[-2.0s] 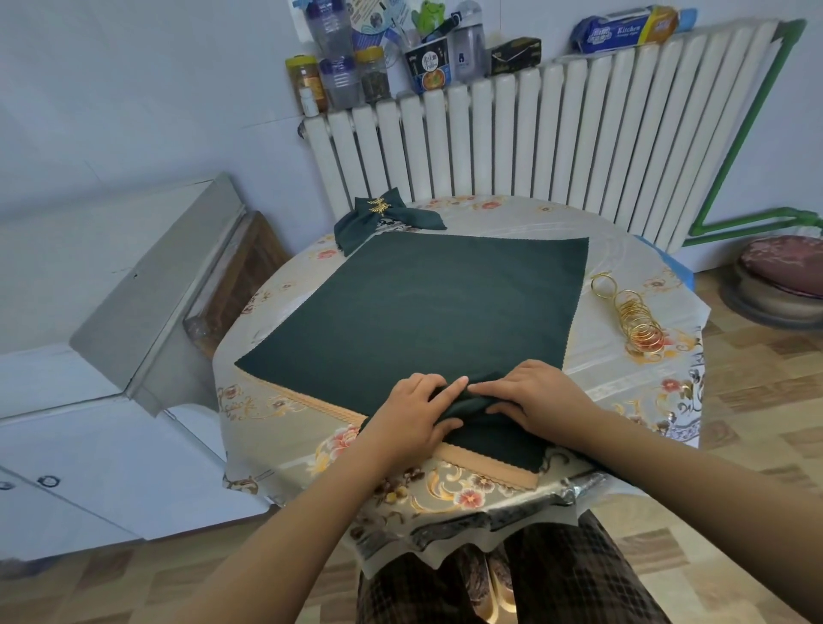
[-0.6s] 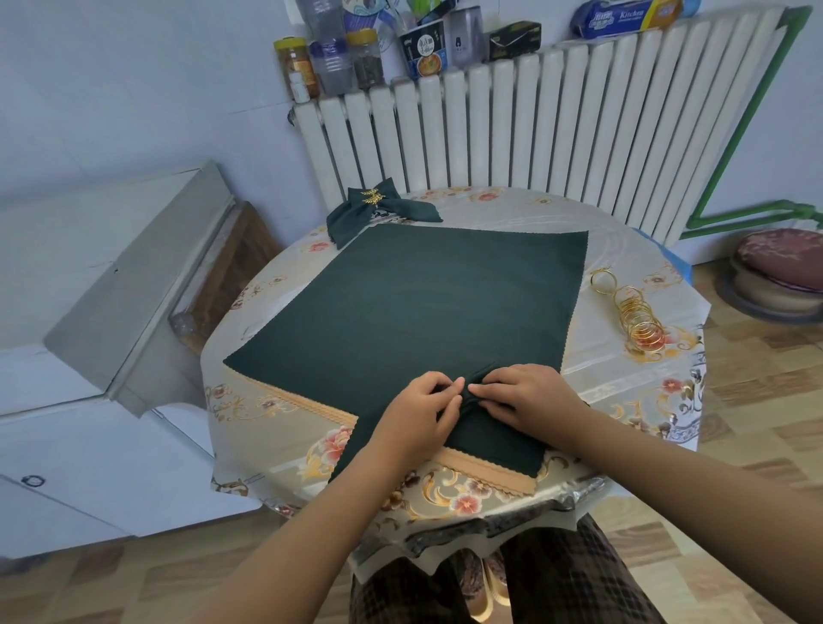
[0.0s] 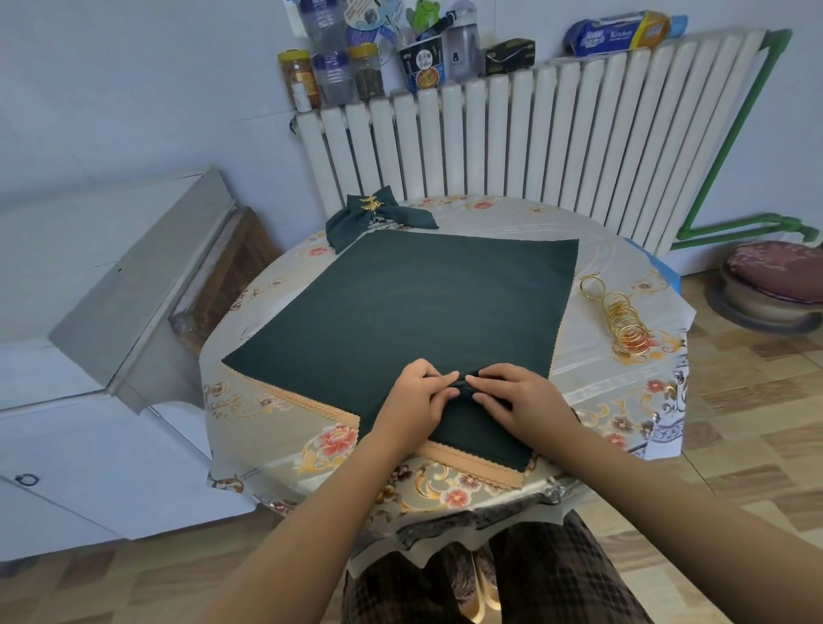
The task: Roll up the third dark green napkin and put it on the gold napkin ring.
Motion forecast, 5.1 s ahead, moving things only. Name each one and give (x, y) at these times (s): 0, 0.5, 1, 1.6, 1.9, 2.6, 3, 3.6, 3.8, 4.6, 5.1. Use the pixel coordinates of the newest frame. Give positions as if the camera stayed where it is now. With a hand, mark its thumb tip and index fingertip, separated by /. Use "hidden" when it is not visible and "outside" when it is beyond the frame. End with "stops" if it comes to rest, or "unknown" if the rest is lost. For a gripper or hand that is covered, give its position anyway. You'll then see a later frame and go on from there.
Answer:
dark green cloth napkin: (463, 389) (495, 384) (500, 374) (521, 361) (519, 362) (464, 343) (469, 344) (478, 362) (481, 363) (481, 402) (478, 405)
gold leaf napkin ring: hidden hidden hidden hidden (639, 339) (583, 360) (572, 353) (516, 365) (509, 360) (503, 395) (504, 395)
left hand: (453, 383)/(458, 366) (481, 384)/(493, 371) (480, 382)/(482, 365) (494, 370)/(497, 354) (491, 372)/(494, 356) (430, 357)/(431, 337) (432, 358)/(436, 338) (454, 368)/(457, 354) (462, 377)/(467, 359) (465, 403)/(478, 363) (461, 411)/(487, 387)
right hand: (476, 393)/(467, 381) (504, 391)/(497, 377) (524, 358)/(524, 348) (623, 338)/(647, 329) (628, 339)/(652, 333) (569, 378)/(583, 354) (556, 374)/(567, 343) (513, 387)/(502, 354) (499, 379)/(504, 338) (503, 417)/(491, 390) (498, 418)/(500, 385)

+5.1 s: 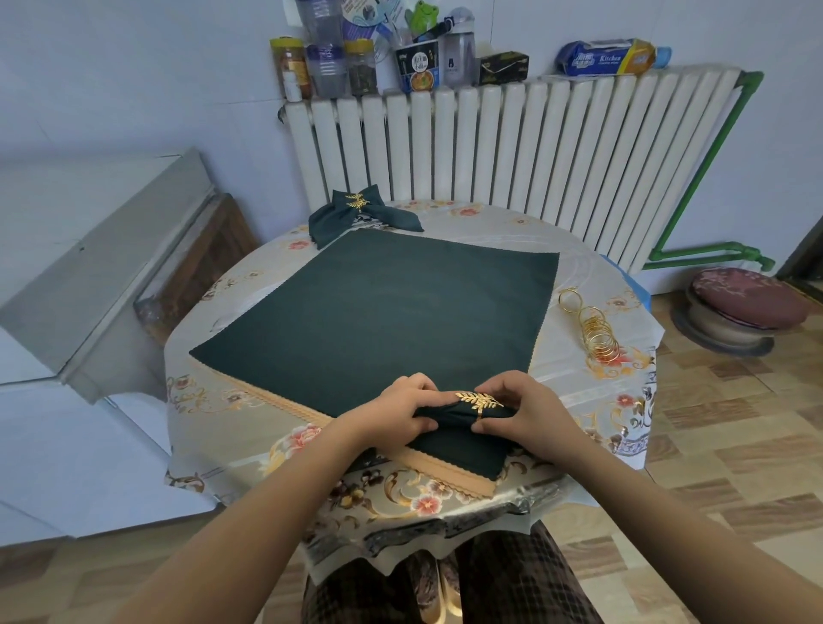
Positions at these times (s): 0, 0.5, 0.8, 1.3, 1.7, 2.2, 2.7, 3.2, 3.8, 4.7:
dark green cloth napkin: (453, 412) (463, 414) (464, 413) (453, 412) (442, 412) (417, 413) (424, 423) (446, 418) (444, 418) (434, 420)
gold leaf napkin ring: (478, 403) (472, 404) (473, 403) (439, 400) (432, 403) (429, 400) (424, 404) (438, 402) (434, 402) (425, 404)
left hand: (435, 417)/(462, 394) (468, 433)/(475, 372) (481, 424)/(486, 388) (448, 423)/(453, 398) (430, 417)/(420, 373) (406, 407)/(397, 414) (427, 437)/(420, 446) (432, 411)/(437, 377) (425, 411)/(430, 378) (384, 390)/(377, 375)
right hand: (471, 425)/(476, 393) (468, 427)/(466, 389) (470, 425)/(481, 399) (473, 421)/(482, 398) (462, 422)/(467, 372) (422, 416)/(421, 381) (425, 407)/(414, 379) (469, 421)/(473, 413) (444, 440)/(450, 455) (478, 388)/(479, 382)

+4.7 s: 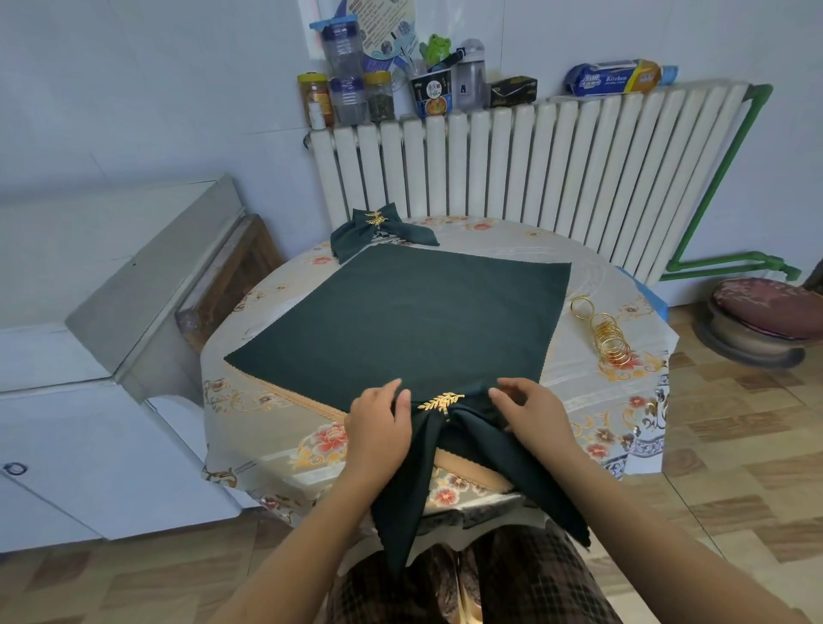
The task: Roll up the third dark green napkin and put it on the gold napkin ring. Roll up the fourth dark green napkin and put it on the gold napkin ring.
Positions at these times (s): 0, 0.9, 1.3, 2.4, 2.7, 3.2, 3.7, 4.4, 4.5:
dark green cloth napkin: (450, 419) (402, 256) (383, 214) (381, 234) stops
gold leaf napkin ring: (441, 403) (401, 240) (383, 205) (377, 226) stops
dark green cloth napkin: (424, 332) (424, 332) (424, 332) (424, 332) (424, 332) (424, 332) (427, 341) (391, 391) (391, 389)
left hand: (403, 390)/(396, 376) (381, 237)/(372, 235) (368, 226)/(360, 200) (380, 255)/(379, 237) (397, 305)/(394, 290) (435, 417)/(417, 368) (411, 384)/(415, 386) (374, 421)/(366, 443) (375, 411)/(367, 436)
right hand: (492, 387)/(493, 383) (429, 232)/(432, 231) (394, 221)/(406, 198) (401, 250)/(399, 227) (413, 291)/(409, 265) (451, 417)/(442, 366) (467, 392)/(468, 392) (452, 386)/(463, 391) (443, 372)/(456, 378)

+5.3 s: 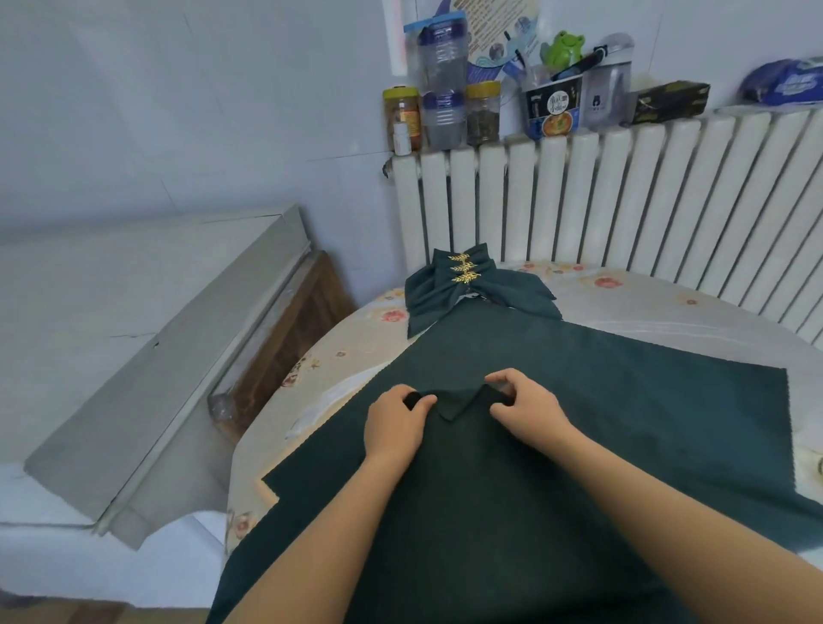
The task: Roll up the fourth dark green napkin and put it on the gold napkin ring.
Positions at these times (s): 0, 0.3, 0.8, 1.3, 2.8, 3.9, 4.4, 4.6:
dark green cloth napkin: (489, 515) (472, 498) (473, 497) (470, 491) (471, 505) (470, 504) (470, 502) (468, 497)
left hand: (429, 390)/(423, 395) (417, 378)/(414, 372) (410, 378)/(402, 370) (421, 356)/(417, 360) (429, 384)/(437, 380) (435, 415)/(432, 410) (442, 434)/(436, 432) (445, 431)/(430, 407)
right hand: (494, 401)/(484, 379) (482, 370)/(481, 358) (457, 372)/(463, 362) (457, 354)/(459, 362) (452, 378)/(449, 375) (468, 403)/(472, 395) (473, 419)/(478, 409) (474, 415)/(473, 394)

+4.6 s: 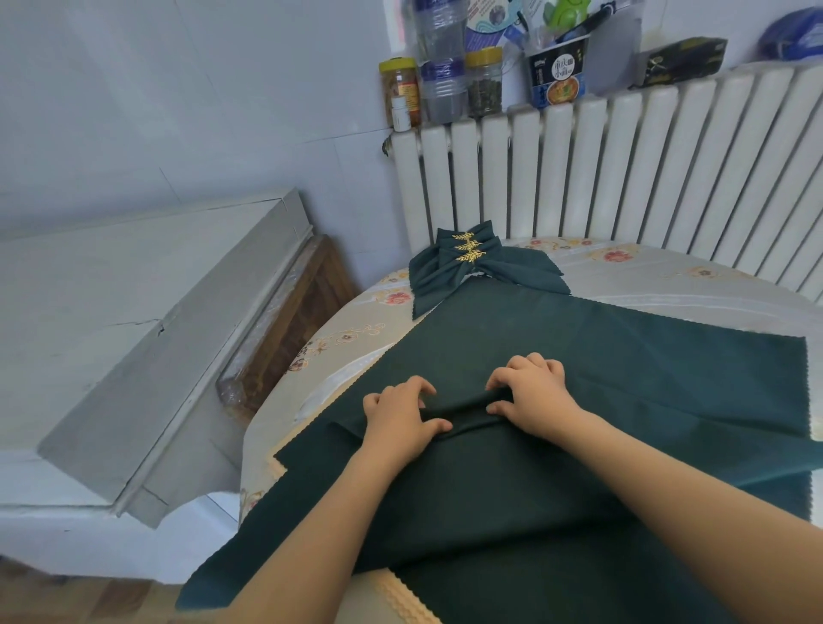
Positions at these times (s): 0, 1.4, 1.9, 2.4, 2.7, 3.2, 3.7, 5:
dark green cloth napkin: (478, 476) (494, 507) (498, 513) (507, 546) (554, 622) outside outside outside
left hand: (452, 412)/(437, 388) (451, 509)/(450, 500) (445, 534)/(446, 526) (447, 577)/(454, 578) outside outside (547, 622)/(534, 561) outside
right hand: (482, 395)/(481, 374) (532, 496)/(534, 479) (568, 543)/(559, 527) (604, 546)/(574, 549) outside/(635, 619) outside outside/(568, 608) outside

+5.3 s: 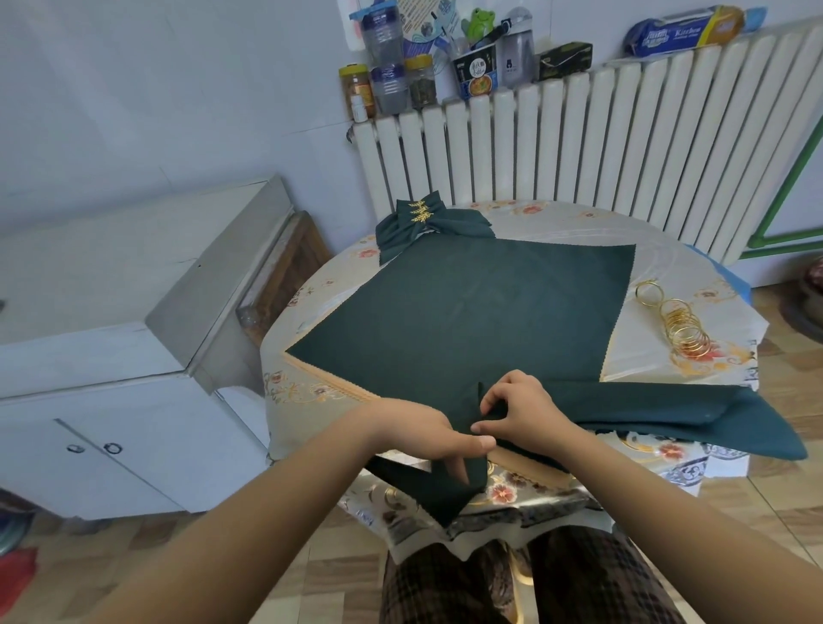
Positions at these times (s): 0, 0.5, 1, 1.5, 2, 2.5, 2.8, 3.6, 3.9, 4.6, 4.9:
dark green cloth napkin: (547, 409) (501, 416) (528, 425) (528, 419) (535, 416) (538, 423) (527, 426) (514, 425) (508, 424) (496, 424) (494, 421)
left hand: (491, 433)/(465, 481) (458, 426)/(476, 387) (486, 413)/(494, 373) (498, 425)/(505, 383) (500, 425)/(506, 384) (502, 417)/(505, 385) (526, 380)/(500, 391) (489, 396)/(482, 395) (485, 401)/(501, 389) (479, 386)/(495, 386) (468, 384)/(482, 383)
right hand: (467, 425)/(480, 412) (467, 422)/(483, 428) (500, 405)/(517, 405) (522, 396)/(535, 370) (551, 400)/(578, 384) (538, 388)/(544, 395) (541, 382)/(544, 380) (529, 393)/(538, 390) (525, 409)/(523, 404) (498, 463)/(496, 403) (506, 442)/(505, 413)

